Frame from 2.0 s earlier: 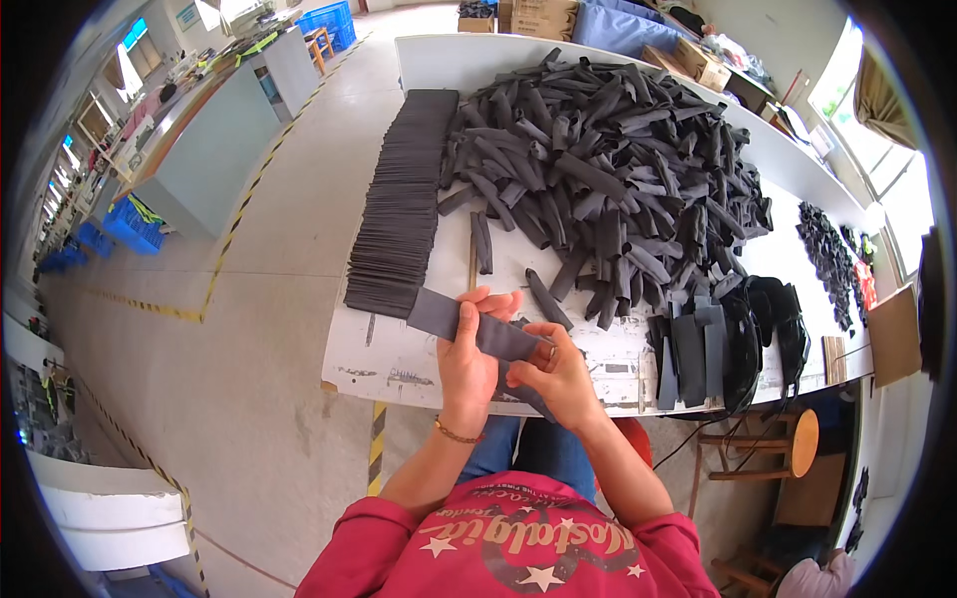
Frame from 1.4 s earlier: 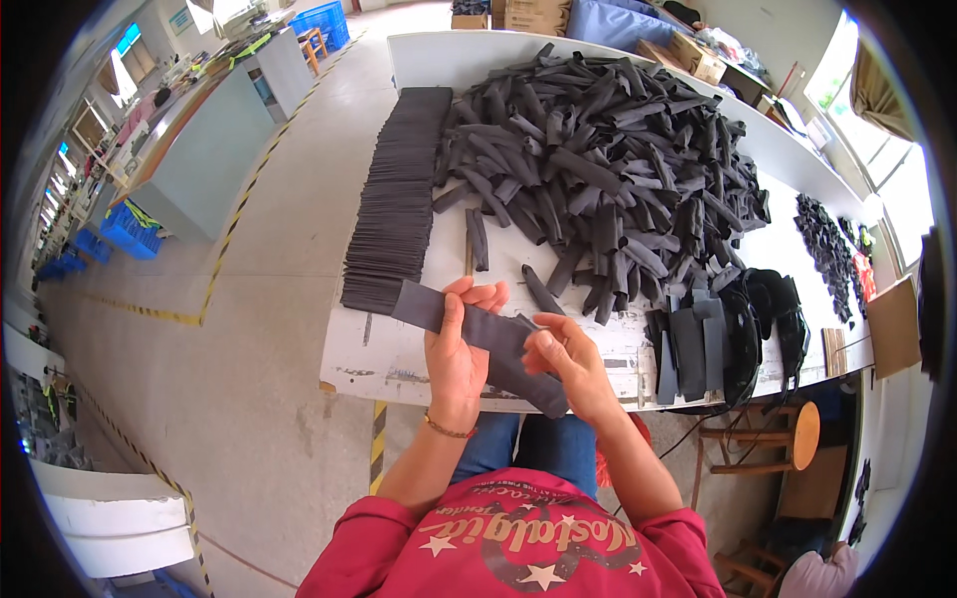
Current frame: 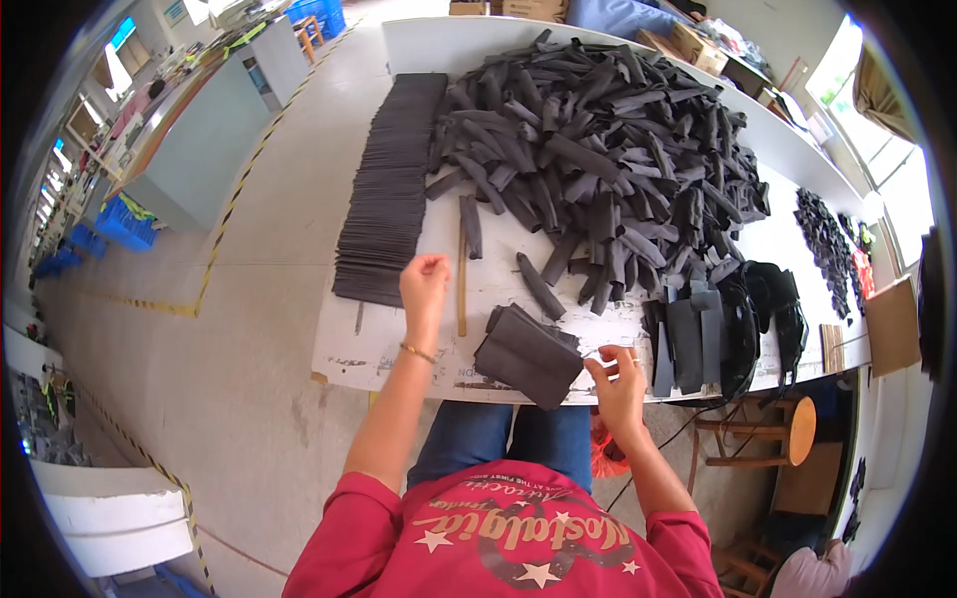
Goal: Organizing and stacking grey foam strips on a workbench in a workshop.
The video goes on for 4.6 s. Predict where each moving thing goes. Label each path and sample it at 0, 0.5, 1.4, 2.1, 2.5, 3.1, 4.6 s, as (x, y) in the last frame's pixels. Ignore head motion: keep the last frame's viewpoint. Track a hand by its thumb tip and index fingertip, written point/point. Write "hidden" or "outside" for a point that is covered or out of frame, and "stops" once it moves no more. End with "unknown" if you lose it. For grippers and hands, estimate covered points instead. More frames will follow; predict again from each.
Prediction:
grey fabric sleeve: (471, 226) (469, 226) (507, 283) (483, 279) (509, 282) (504, 286) (484, 293)
flat black insert strip: hidden hidden hidden hidden (674, 327) (671, 330) (551, 331)
left hand: (446, 260)/(446, 259) (463, 229)/(456, 235) (504, 280)/(517, 279) (463, 278)/(473, 284) (484, 282)/(493, 286) (482, 285)/(494, 289) (525, 296)/(524, 276)
right hand: (592, 361)/(602, 353) (622, 345)/(626, 343) (561, 301)/(561, 300) (620, 311)/(624, 311) (671, 333)/(688, 328) (693, 333)/(693, 326) (542, 347)/(559, 311)

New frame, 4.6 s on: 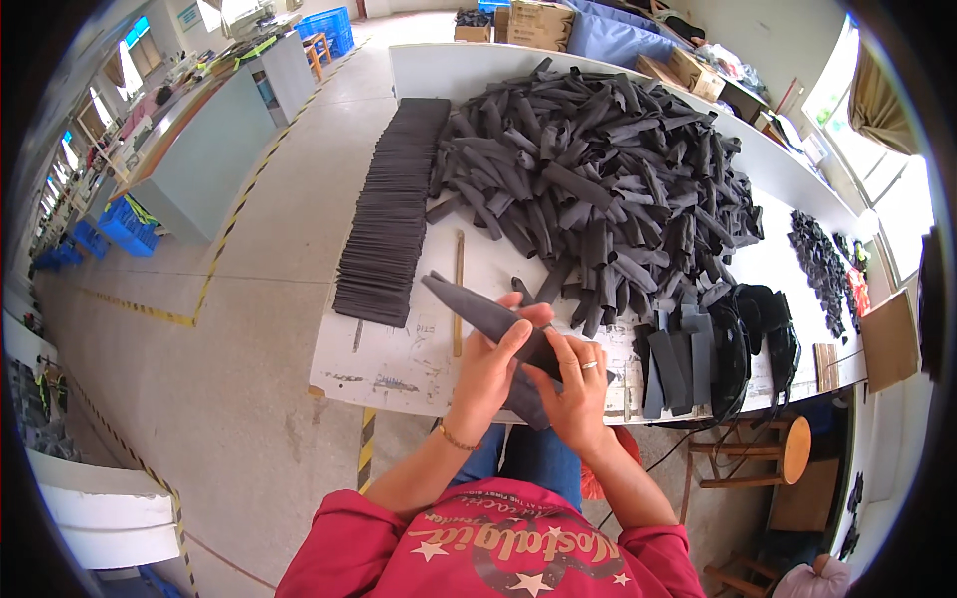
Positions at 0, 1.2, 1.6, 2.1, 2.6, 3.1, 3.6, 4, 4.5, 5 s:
grey fabric sleeve: (481, 312) (461, 319) (462, 319) (459, 315) (474, 327) (474, 325) (474, 327) (474, 326) (468, 322) (463, 323)
flat black insert strip: (544, 353) (527, 355) (522, 350) (516, 348) (526, 353) hidden hidden hidden hidden hidden
left hand: (521, 319)/(520, 300) (496, 313)/(512, 318) (503, 317)/(526, 328) (459, 292)/(485, 286) (476, 309)/(503, 303) (480, 311)/(505, 306) (482, 311)/(505, 305) (481, 310)/(505, 304) (465, 300)/(491, 290) (455, 297)/(484, 287)
right hand: (536, 368)/(553, 333) (534, 382)/(544, 372) (519, 372)/(526, 360) (537, 374)/(543, 367) (532, 369)/(538, 365) (530, 368)/(535, 363) (528, 368)/(534, 363) (528, 367)/(532, 361) (515, 353)/(522, 354) (509, 359)/(532, 337)

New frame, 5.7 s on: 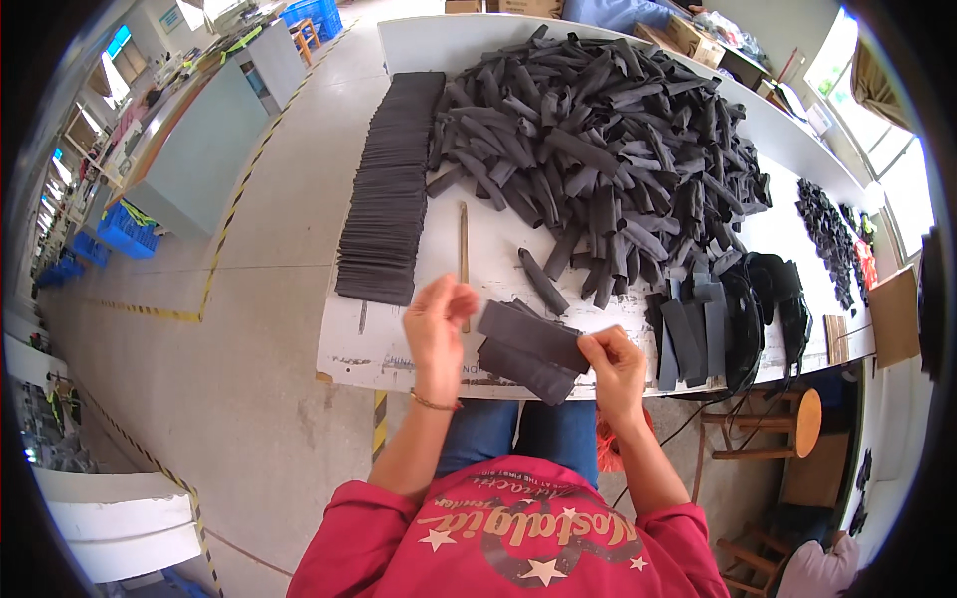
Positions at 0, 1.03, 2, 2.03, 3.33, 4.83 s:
grey fabric sleeve: (543, 283) (552, 242) (497, 250) (499, 250) (530, 284) (471, 289)
flat black insert strip: (677, 332) (674, 326) (655, 318) (647, 319) (574, 309) (543, 328)
left hand: (447, 279)/(453, 278) (543, 253)/(545, 252) (485, 255)/(499, 259) (487, 255)/(500, 259) (518, 278)/(532, 269) (522, 288)/(543, 279)
right hand: (582, 339)/(585, 347) (668, 335)/(681, 326) (661, 315)/(672, 303) (649, 319)/(662, 306) (585, 327)/(591, 304) (545, 350)/(556, 326)

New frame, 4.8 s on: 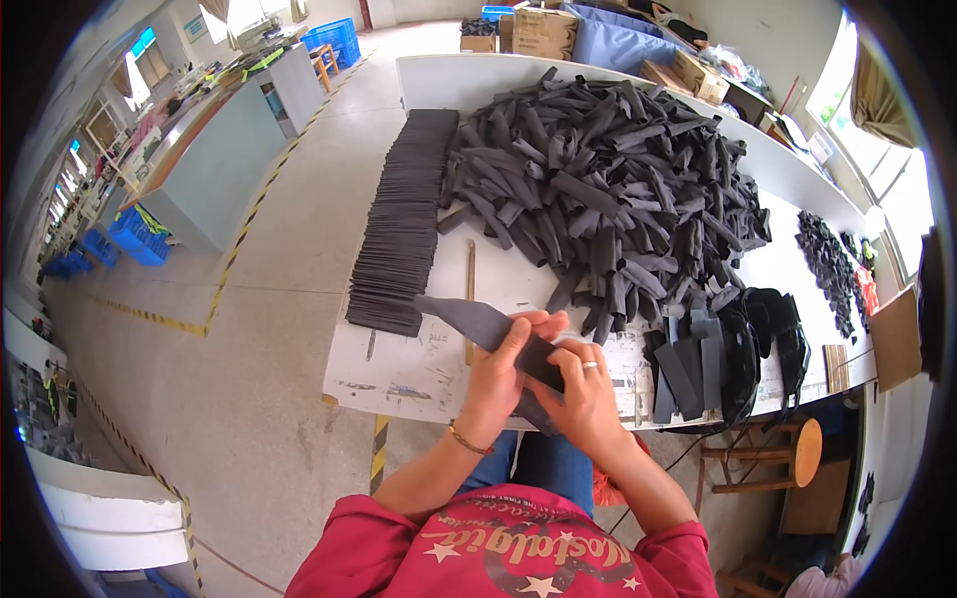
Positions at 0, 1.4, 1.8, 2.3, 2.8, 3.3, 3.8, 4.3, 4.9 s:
grey fabric sleeve: (476, 321) (495, 330) (493, 329) (493, 324) (493, 325) (490, 328) (470, 328) (483, 333) (512, 329)
left hand: (523, 323)/(542, 315) (495, 305)/(517, 292) (501, 311)/(524, 300) (509, 312)/(530, 303) (510, 317)/(531, 307) (503, 317)/(528, 306) (471, 310)/(498, 293) (476, 310)/(505, 293) (491, 331)/(499, 327)
right hand: (543, 381)/(553, 359) (553, 373)/(560, 366) (551, 369)/(556, 364) (547, 369)/(551, 364) (548, 370)/(550, 366) (544, 371)/(546, 364) (527, 360)/(537, 362) (533, 354)/(536, 353) (560, 363)/(571, 339)

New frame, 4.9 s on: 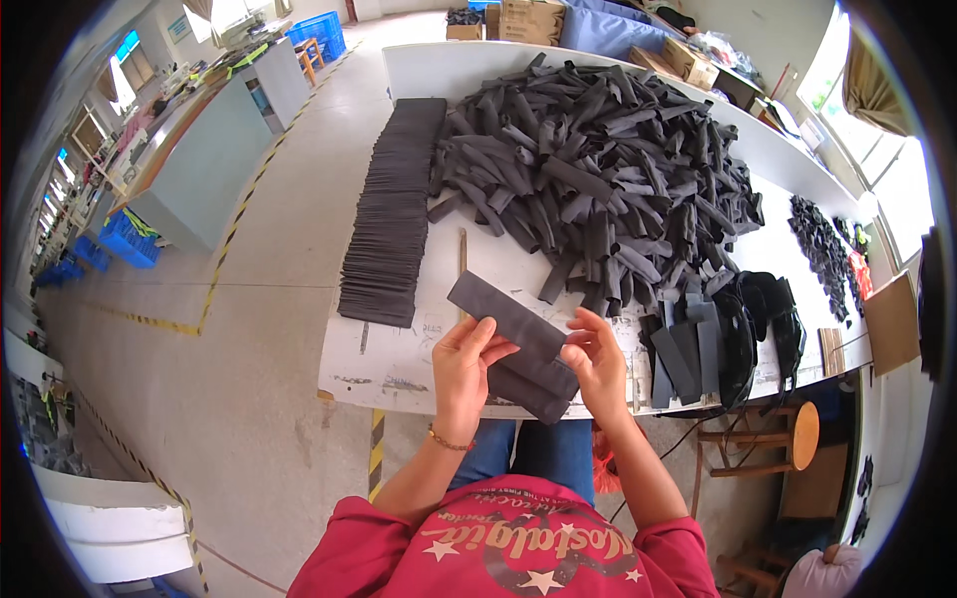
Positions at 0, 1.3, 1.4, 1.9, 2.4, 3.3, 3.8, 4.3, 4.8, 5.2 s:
grey fabric sleeve: (508, 317) (533, 368) (533, 368) (533, 368) (533, 368) (533, 368) (533, 368) hidden hidden hidden
grey fabric sleeve: (480, 205) (480, 205) (480, 205) (478, 218) (475, 265) (511, 298) (521, 305) (485, 292) (469, 305) (479, 308)
flat black insert strip: hidden (665, 349) (665, 349) (660, 348) (631, 340) (582, 349) (574, 332) (551, 343) (546, 348) (544, 346)
left hand: (488, 319)/(495, 315) (472, 244)/(468, 247) (476, 227)/(472, 231) (480, 218)/(475, 223) (474, 267)/(481, 265) (507, 297)/(518, 290) (521, 312)/(528, 291) (535, 304)/(549, 293) (511, 302)/(528, 296) (518, 304)/(537, 299)
right hand: (558, 350)/(568, 325) (663, 367)/(677, 354) (660, 367)/(674, 354) (669, 367)/(673, 365) (639, 346)/(651, 321) (573, 367)/(588, 341) (582, 347)/(590, 329) (545, 361)/(565, 328) (552, 374)/(570, 349) (545, 370)/(561, 347)

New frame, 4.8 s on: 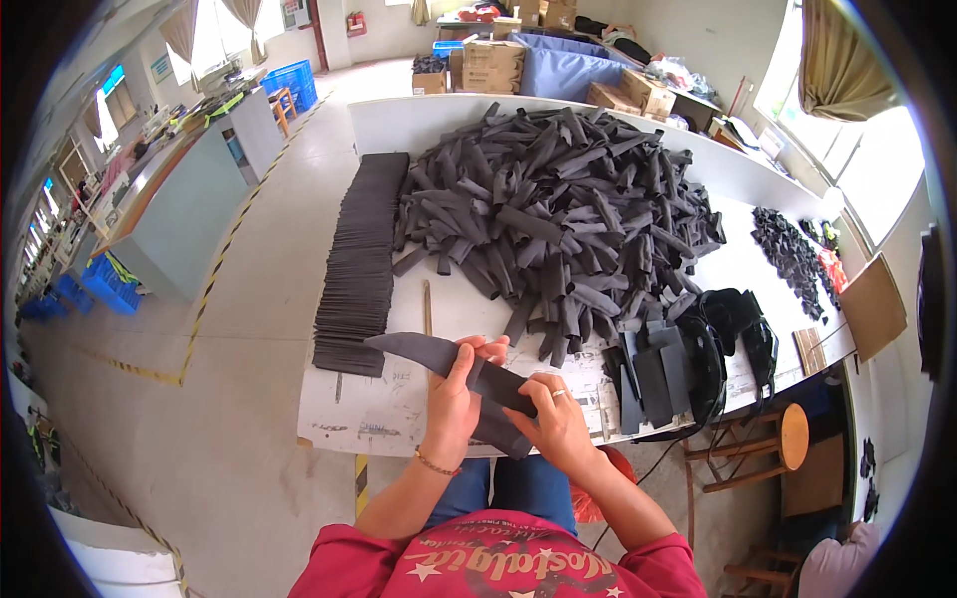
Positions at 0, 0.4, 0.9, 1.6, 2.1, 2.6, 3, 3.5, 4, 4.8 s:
grey fabric sleeve: (426, 353) (434, 355) (435, 351) (450, 363) (448, 364) (440, 360) (448, 371) (467, 385) (492, 430) (501, 433)
small stack of flat grey sleeves: (501, 428) (501, 428) (501, 428) (501, 428) (501, 428) (501, 428) (501, 428) (501, 428) (501, 428) (487, 405)
left hand: (465, 347)/(481, 341) (472, 349)/(490, 342) (455, 333)/(476, 322) (477, 353)/(500, 341) (475, 355)/(498, 343) (454, 346)/(478, 331) (445, 351)/(471, 332) (429, 352)/(443, 347) (462, 405)/(446, 400) (497, 433)/(498, 424)
right hand: (511, 411)/(525, 387) (504, 408)/(515, 385) (528, 401)/(535, 393) (517, 394)/(523, 389) (516, 394)/(519, 389) (493, 390)/(502, 382) (509, 376)/(508, 378) (523, 393)/(521, 398) (529, 437)/(546, 439) (506, 408)/(519, 377)

